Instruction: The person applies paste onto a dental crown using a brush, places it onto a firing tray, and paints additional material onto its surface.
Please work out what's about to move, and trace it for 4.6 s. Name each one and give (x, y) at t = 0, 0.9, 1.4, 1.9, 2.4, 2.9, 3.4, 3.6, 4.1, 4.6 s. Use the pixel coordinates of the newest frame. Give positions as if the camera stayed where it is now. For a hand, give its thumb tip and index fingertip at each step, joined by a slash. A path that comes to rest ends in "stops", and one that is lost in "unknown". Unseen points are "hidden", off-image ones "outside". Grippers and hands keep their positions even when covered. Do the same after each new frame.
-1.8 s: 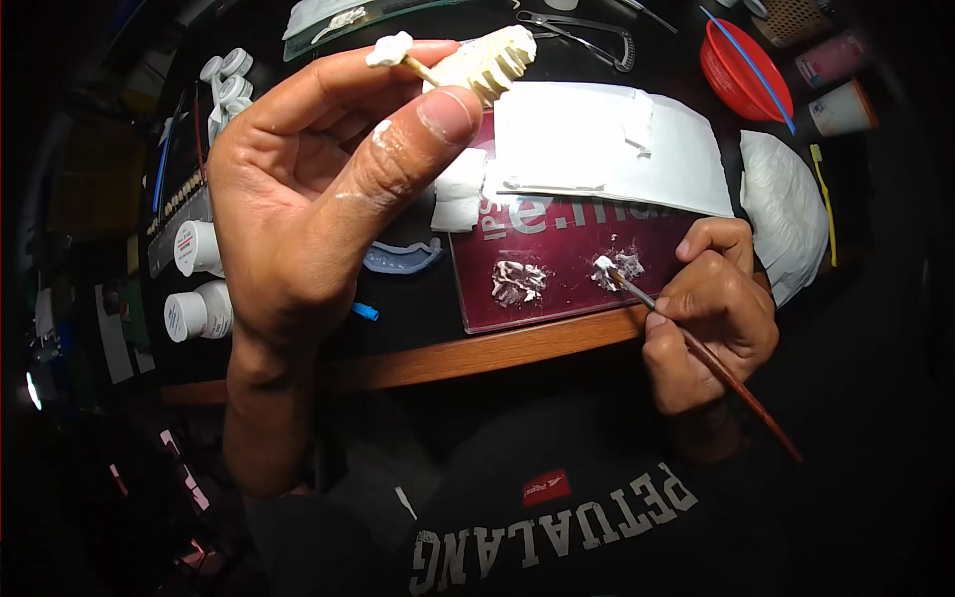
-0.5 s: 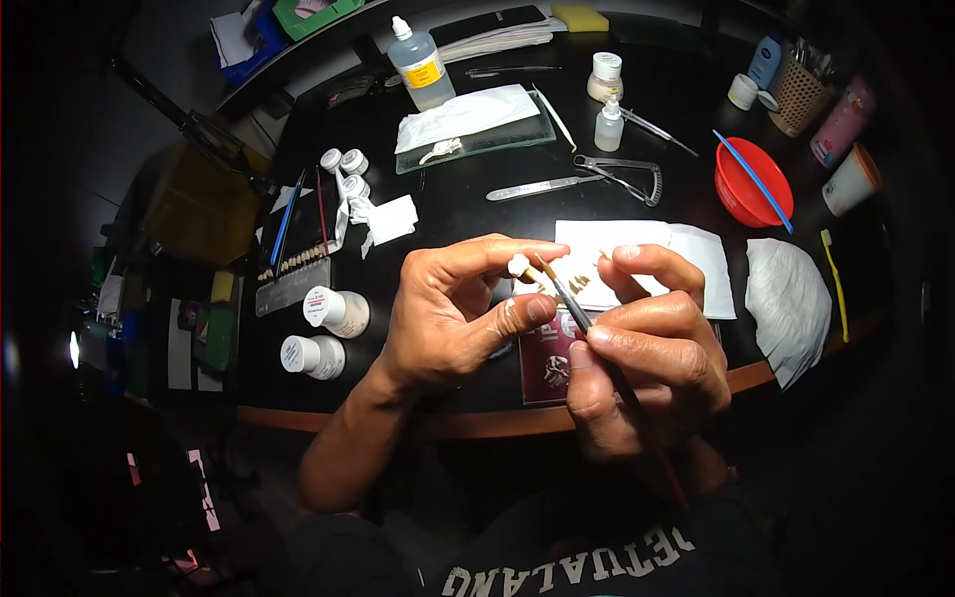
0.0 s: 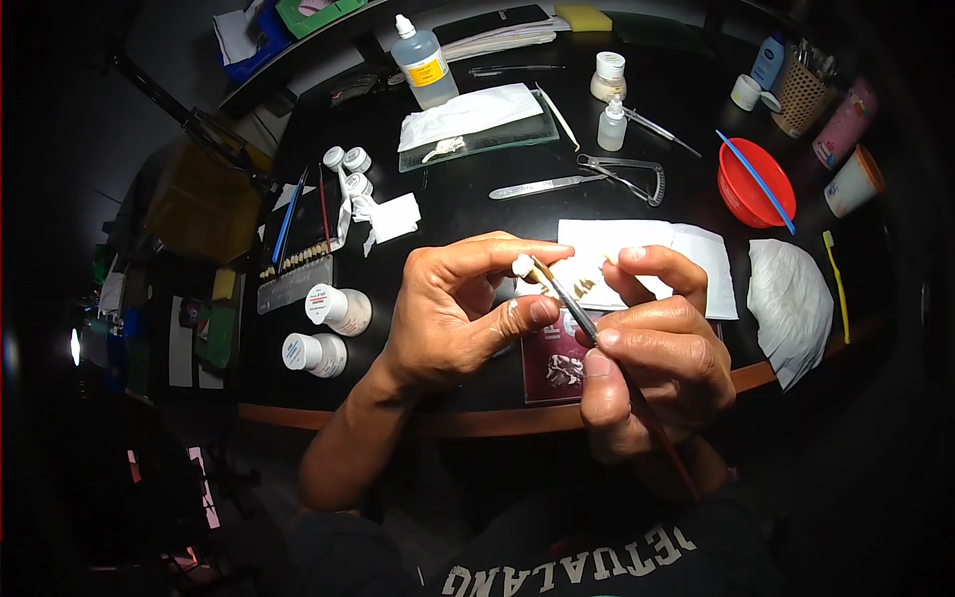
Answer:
red-handled fine brush: (628, 384) (625, 383) (625, 382) (625, 381) (624, 381) (624, 382) (630, 376) (627, 376) (621, 376) (688, 313)
left hand: (556, 315)/(565, 256) (556, 315)/(565, 255) (556, 315)/(565, 254) (556, 315)/(565, 253) (556, 315)/(565, 255) (556, 316)/(565, 254) (553, 317)/(558, 265) (552, 318)/(558, 263) (551, 313)/(560, 262) (543, 302)/(568, 277)
right hand: (590, 347)/(605, 329) (588, 348)/(602, 330) (588, 347)/(602, 329) (587, 345)/(600, 327) (589, 347)/(602, 330) (587, 349)/(599, 332) (593, 342)/(607, 328) (584, 341)/(604, 327) (586, 351)/(607, 336) (667, 301)/(664, 280)

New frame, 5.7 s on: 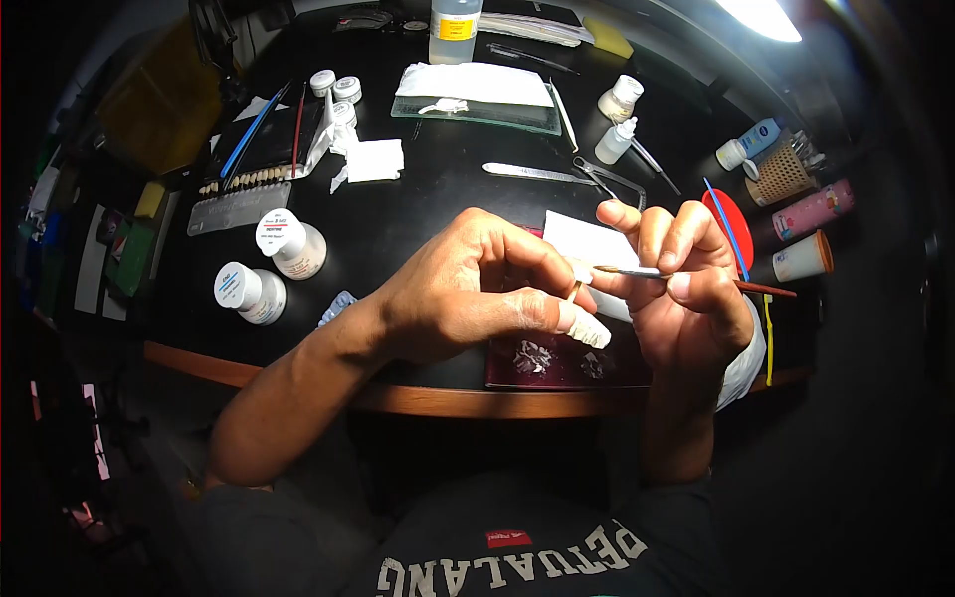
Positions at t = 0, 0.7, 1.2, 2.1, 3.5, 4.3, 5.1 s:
red-handled fine brush: (695, 281) (696, 284) (698, 284) (701, 287) (661, 423) (660, 423) (696, 317)
left hand: (557, 327)/(578, 306) (559, 334)/(571, 307) (556, 335)/(569, 308) (555, 338)/(572, 308) (554, 305)/(561, 286) (564, 310)/(569, 293) (554, 324)/(580, 302)
right hand: (683, 280)/(672, 262) (682, 286)/(669, 269) (684, 287)/(672, 267) (685, 290)/(676, 264) (632, 399)/(637, 393) (632, 400)/(637, 391) (670, 313)/(670, 287)

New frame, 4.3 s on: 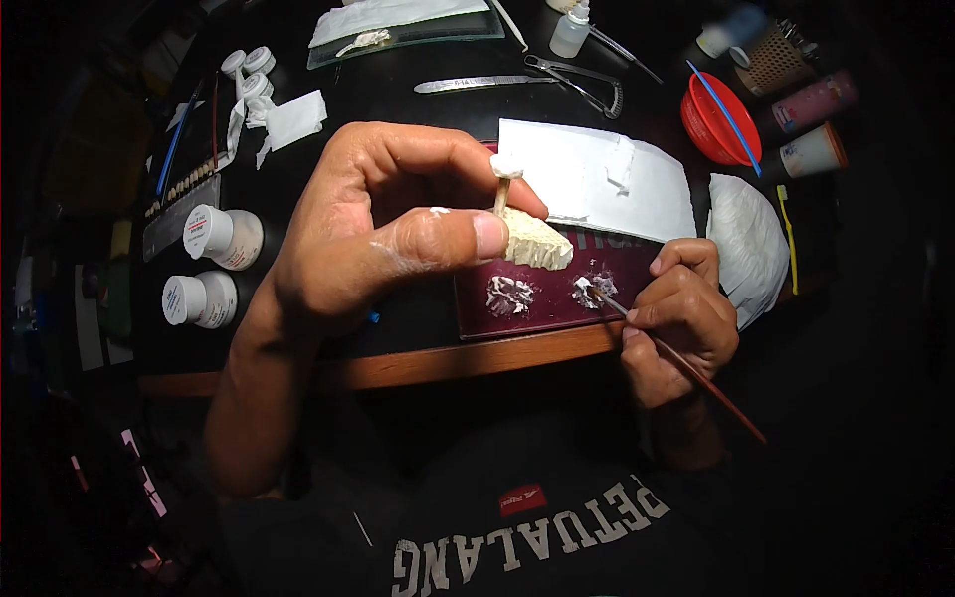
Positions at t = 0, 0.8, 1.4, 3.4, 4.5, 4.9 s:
red-handled fine brush: (679, 361) (711, 221) (707, 216) hidden (699, 312) (643, 322)
plaster dental model with crown on pin: (531, 239) (536, 247) (538, 250) (540, 251) (557, 213) (552, 207)
left hand: (492, 238)/(524, 210) (492, 259)/(540, 220) (491, 262)/(528, 229) (498, 262)/(527, 215) (529, 233)/(553, 195) (533, 241)/(539, 189)
right hand: (641, 333)/(645, 322) (670, 218)/(663, 178) (661, 211)/(653, 181) unknown

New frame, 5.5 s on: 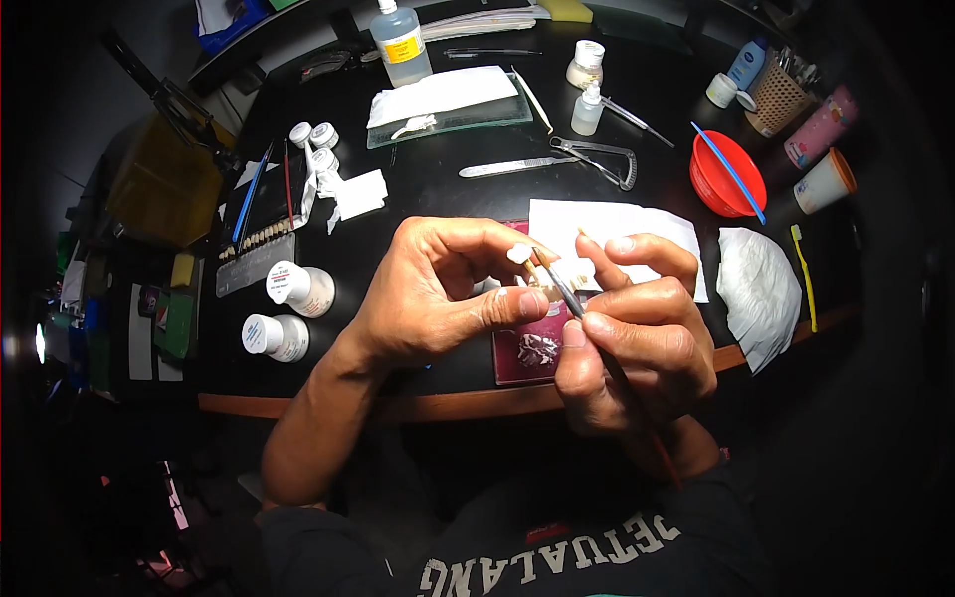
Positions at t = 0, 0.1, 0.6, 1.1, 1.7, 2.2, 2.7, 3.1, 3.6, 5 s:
left hand: (540, 308)/(551, 265) (539, 308)/(550, 264) (539, 306)/(550, 264) (538, 307)/(549, 264) (540, 305)/(551, 266) (537, 314)/(549, 262) (540, 310)/(552, 266) (537, 312)/(547, 266) (536, 320)/(546, 269) (538, 335)/(546, 276)
right hand: (579, 318)/(595, 315) (578, 316)/(594, 314) (562, 320)/(585, 314) (563, 321)/(587, 315) (565, 319)/(589, 316) (570, 320)/(593, 319) (567, 323)/(593, 319) (567, 325)/(596, 322) (567, 330)/(591, 329) (567, 355)/(585, 355)

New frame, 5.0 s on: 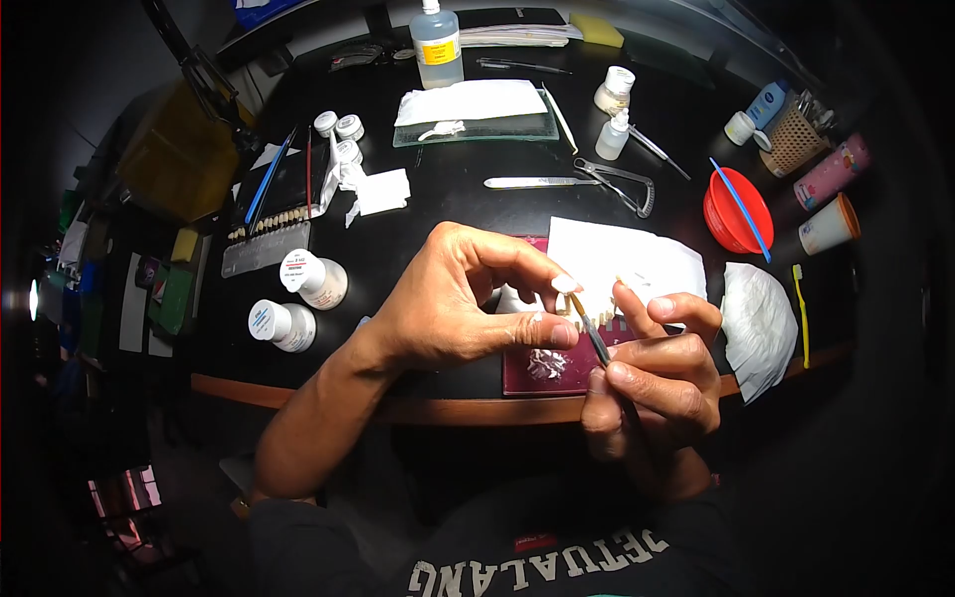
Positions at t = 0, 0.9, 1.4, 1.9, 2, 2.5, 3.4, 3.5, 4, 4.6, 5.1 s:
red-handled fine brush: (622, 398) (622, 397) (621, 397) (622, 397) (622, 398) (645, 389) (623, 397) (622, 398) (643, 390) (621, 378) (621, 378)
plaster dental model with crown on pin: (588, 307) (587, 306) (586, 305) (587, 304) (588, 305) (579, 307) (581, 304) (581, 303) (577, 304) (568, 295) (563, 295)
right hand: (586, 371)/(608, 372) (580, 371)/(602, 373) (576, 369)/(599, 372) (575, 370)/(599, 371) (576, 367)/(598, 371) (604, 356)/(636, 356) (577, 368)/(597, 357) (572, 371)/(593, 361) (600, 352)/(630, 349) (572, 355)/(596, 341) (587, 347)/(606, 342)

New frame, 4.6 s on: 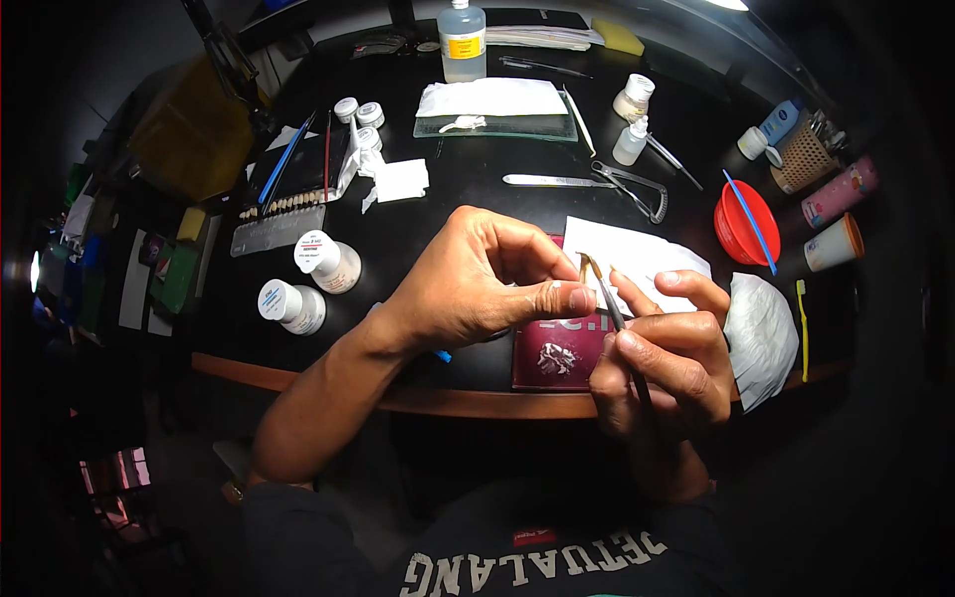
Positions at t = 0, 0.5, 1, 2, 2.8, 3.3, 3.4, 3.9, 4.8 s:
red-handled fine brush: (637, 373) (636, 373) (684, 355) (693, 286) (694, 289) (694, 289) (694, 289) (692, 289) (705, 304)
left hand: (587, 310)/(572, 290) (584, 316)/(573, 291) (585, 326)/(569, 293) (587, 320)/(556, 301) stops
right hand: (590, 349)/(616, 335) (603, 342)/(625, 336) (656, 338)/(671, 313) (674, 289)/(678, 275) (677, 293)/(680, 275) (676, 293)/(678, 277) (676, 294)/(679, 279) (673, 294)/(677, 276) (678, 283)/(678, 260)

